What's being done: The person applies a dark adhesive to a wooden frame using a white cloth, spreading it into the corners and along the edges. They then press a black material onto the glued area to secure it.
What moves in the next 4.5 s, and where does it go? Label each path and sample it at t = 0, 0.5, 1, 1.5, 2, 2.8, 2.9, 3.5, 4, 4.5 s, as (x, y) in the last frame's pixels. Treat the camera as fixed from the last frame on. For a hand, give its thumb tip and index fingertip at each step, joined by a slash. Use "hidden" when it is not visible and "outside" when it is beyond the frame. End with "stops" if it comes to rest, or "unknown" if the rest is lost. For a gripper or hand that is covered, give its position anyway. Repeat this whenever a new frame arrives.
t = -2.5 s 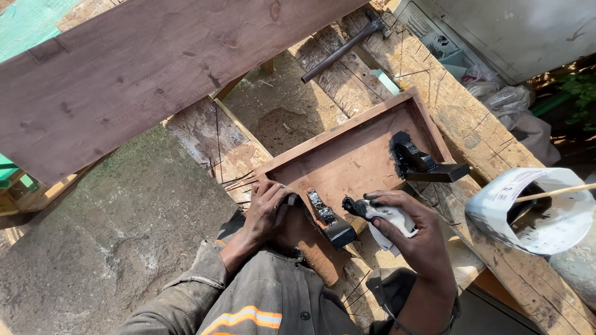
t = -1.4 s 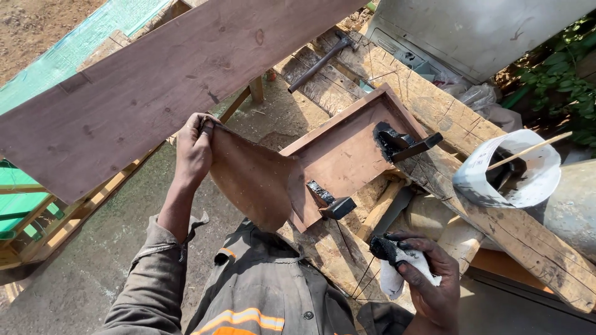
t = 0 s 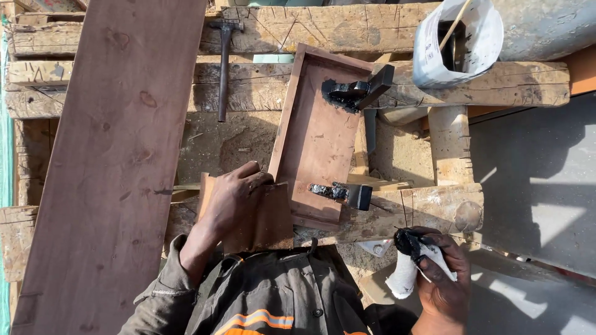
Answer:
white cloth with black-stained tip: (412, 261) (430, 262) (460, 266) (430, 277) (417, 265) (418, 254) (419, 256) (427, 258) (432, 267) (427, 265)
brown flexible sheet: (251, 216) (279, 210) (290, 233) (290, 221) stops
left hand: (269, 184)/(270, 187) (313, 177)/(309, 178) (319, 216)/(325, 217) (317, 210)/(324, 209) (310, 217)/(323, 209) (305, 206)/(303, 208) (306, 206)/(306, 190) (308, 209)/(297, 207) (311, 196)/(303, 197) (316, 198)/(302, 190)
right hand: (426, 262)/(426, 238) (446, 263)/(444, 240) (474, 268)/(473, 244) (445, 279)/(449, 257) (435, 268)/(445, 253) (438, 255)/(445, 238) (440, 257)/(445, 238) (449, 258)/(453, 239) (455, 270)/(464, 253) (451, 265)/(459, 248)

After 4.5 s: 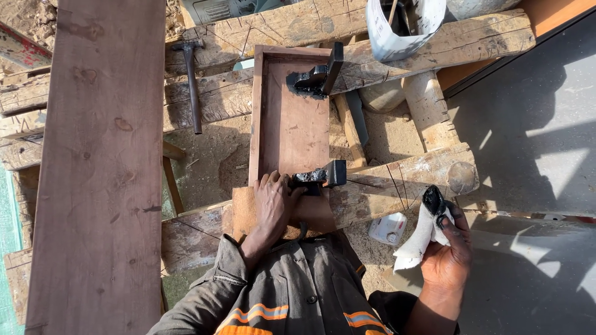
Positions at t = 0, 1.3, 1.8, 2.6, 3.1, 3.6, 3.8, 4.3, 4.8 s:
white cloth with black-stained tip: (423, 228) (413, 220) (388, 222) (348, 230) (325, 226) (309, 221) (306, 218) (299, 213) (300, 209)
brown flexible sheet: (281, 211) (277, 211) (275, 212) (273, 214) (273, 214) (266, 209) (267, 208) (261, 208) (261, 206)
left hand: (304, 187)/(289, 182) (319, 212)/(316, 188) (319, 227)/(313, 197) (316, 226)/(317, 196) (315, 236)/(316, 206) (295, 212)/(306, 196) (295, 218)/(306, 201) (284, 221)/(306, 209) (287, 217)/(303, 204)
right hand: (445, 222)/(451, 205) (433, 213)/(434, 195) (406, 214)/(406, 196) (356, 216)/(355, 201) (333, 211)/(334, 206) (325, 204)/(327, 204) (322, 202)/(325, 205) (317, 195)/(320, 200) (316, 193)/(320, 199)

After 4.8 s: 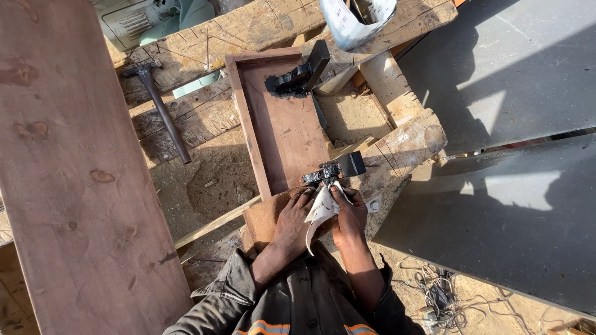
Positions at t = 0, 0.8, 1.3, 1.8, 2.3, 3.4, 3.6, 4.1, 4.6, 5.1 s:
white cloth with black-stained tip: (322, 207) (319, 207) (323, 204) (322, 202) (321, 198) (325, 213) (350, 225) (332, 198) (332, 190) (332, 191)
left hand: (310, 218)/(319, 201) (320, 222)/(322, 198) (315, 215)/(316, 201) (318, 224)/(322, 208) (313, 227)/(319, 208) (313, 227)/(316, 204) (320, 236)/(322, 203) (312, 229)/(312, 201) stops
right hand: (333, 188)/(338, 192) (326, 185)/(331, 185) (338, 188)/(340, 182) (337, 184)/(339, 180) (335, 183)/(335, 181) (341, 191)/(343, 184) (342, 211)/(346, 204) (328, 189)/(337, 185) (328, 187)/(334, 190) (327, 189)/(339, 185)

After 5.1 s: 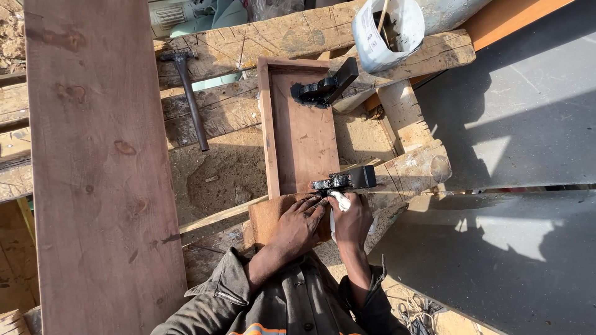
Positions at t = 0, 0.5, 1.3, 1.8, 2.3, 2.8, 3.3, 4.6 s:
white cloth with black-stained tip: (339, 202) (340, 201) (340, 199) (373, 210) (448, 144) (401, 41) (406, 43) (428, 200)
brown flexible sheet: (290, 221) (291, 220) (291, 220) (299, 220) (303, 221) (319, 215) (317, 219) (306, 219)
left hand: (316, 233)/(322, 206) (314, 234)/(320, 207) (319, 229)/(324, 207) (318, 235)/(324, 207) (323, 230)/(330, 202) (334, 224)/(342, 196) (341, 226)/(338, 197) (326, 228)/(327, 207)
right hand: (335, 198)/(347, 196) (335, 196)/(343, 202) (335, 196)/(341, 201) (370, 200)/(377, 206) (445, 127)/(458, 130) (396, 45)/(406, 39) (396, 44)/(401, 31) (448, 182)/(441, 171)

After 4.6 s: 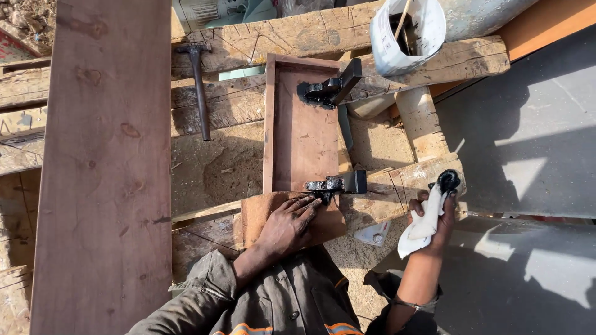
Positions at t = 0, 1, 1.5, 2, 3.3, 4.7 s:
white cloth with black-stained tip: (426, 216) (396, 228) (400, 233) (344, 230) (333, 212) (336, 217)
brown flexible sheet: (292, 219) (287, 225) (289, 225) (286, 223) stops
right hand: (448, 200)/(443, 186) (414, 218)/(415, 215) (418, 222)/(420, 219) (343, 223)/(347, 219) (332, 202)/(337, 206) (334, 209)/(339, 212)

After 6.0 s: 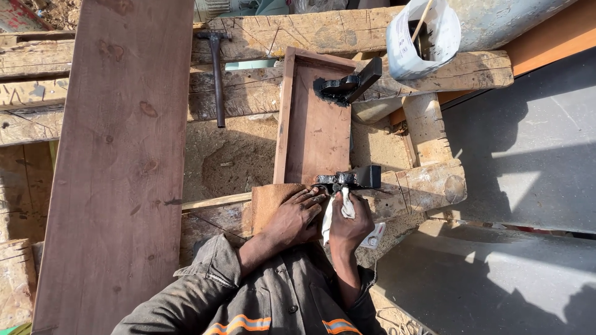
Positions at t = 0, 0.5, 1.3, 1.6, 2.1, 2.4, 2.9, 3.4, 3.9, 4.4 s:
white cloth with black-stained tip: (341, 206) (334, 202) (339, 201) (336, 204) (341, 211) (346, 206) (375, 203) (365, 164) (345, 176) (349, 173)
right hand: (340, 197)/(348, 194) (329, 193)/(337, 193) (335, 190)/(340, 191) (330, 195)/(338, 195) (337, 201)/(343, 202) (344, 194)/(349, 200) (365, 192)/(377, 187) (362, 169)/(359, 155) (349, 170)/(346, 171) (352, 165)/(354, 169)

